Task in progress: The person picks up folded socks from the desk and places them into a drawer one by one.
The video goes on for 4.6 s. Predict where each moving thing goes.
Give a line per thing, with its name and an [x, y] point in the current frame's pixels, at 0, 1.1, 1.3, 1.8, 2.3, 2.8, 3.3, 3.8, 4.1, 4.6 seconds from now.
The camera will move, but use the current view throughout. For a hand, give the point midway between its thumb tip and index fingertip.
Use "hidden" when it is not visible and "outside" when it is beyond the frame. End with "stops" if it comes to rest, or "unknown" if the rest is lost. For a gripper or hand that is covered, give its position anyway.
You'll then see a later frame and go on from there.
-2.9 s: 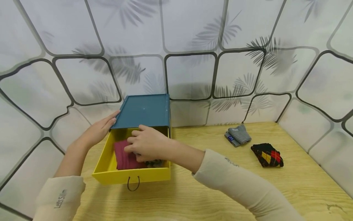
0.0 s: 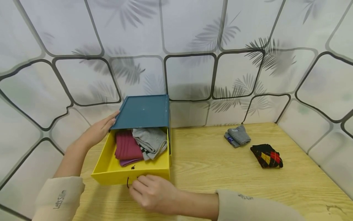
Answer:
yellow drawer with black loop handle: [132, 165] [135, 153] [135, 150] [135, 147] [137, 142] [138, 139] [139, 137] stops
teal drawer with black loop handle: hidden hidden hidden hidden [133, 153] [133, 153] [133, 153] [133, 153] [133, 153] [143, 149]
right hand: [133, 188] [134, 164] [135, 160] [135, 154] [136, 149] [136, 144] [139, 139] [137, 140] [140, 155] [144, 157]

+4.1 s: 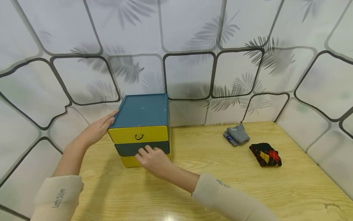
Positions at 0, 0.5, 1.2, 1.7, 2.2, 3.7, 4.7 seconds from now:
teal drawer with black loop handle: [142, 148] [142, 148] [142, 152] [141, 153] [140, 157] [138, 169] [138, 171]
right hand: [139, 154] [144, 156] [143, 162] [142, 166] [141, 172] [136, 200] [136, 202]

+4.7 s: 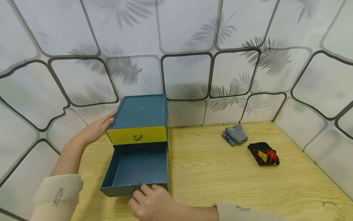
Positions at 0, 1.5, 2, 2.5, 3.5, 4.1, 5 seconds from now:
black argyle folded socks: [264, 154] [264, 154] hidden hidden [252, 152] [238, 149] [215, 152]
right hand: [135, 202] [259, 141] unknown

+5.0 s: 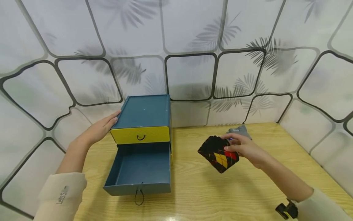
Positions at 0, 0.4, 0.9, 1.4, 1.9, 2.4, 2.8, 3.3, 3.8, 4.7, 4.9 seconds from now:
black argyle folded socks: [218, 153] [204, 154] [185, 156] [165, 158] [150, 161] [144, 163] [146, 169] [145, 170] [135, 175] [147, 164] [147, 164]
right hand: [222, 142] [207, 142] [189, 143] [169, 144] [153, 148] [144, 153] [145, 158] [144, 158] [133, 170] [136, 208] [136, 206]

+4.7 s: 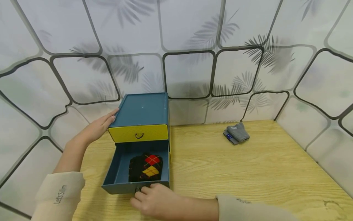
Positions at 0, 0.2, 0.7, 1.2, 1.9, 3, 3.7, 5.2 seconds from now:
teal drawer with black loop handle: [138, 169] [138, 169] [139, 167] [139, 162] [140, 155] [142, 148] stops
yellow drawer with black loop handle: hidden hidden hidden hidden hidden [139, 160] [145, 160] [145, 165]
right hand: [135, 207] [135, 204] [137, 199] [139, 183] [142, 166] [143, 161] [148, 164] [149, 175]

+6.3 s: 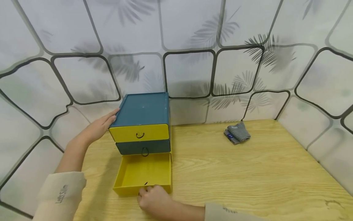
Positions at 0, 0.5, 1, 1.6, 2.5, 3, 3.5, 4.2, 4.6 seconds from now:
right hand: [145, 197] [142, 208] [141, 215] [139, 219] [192, 168] [234, 132] unknown

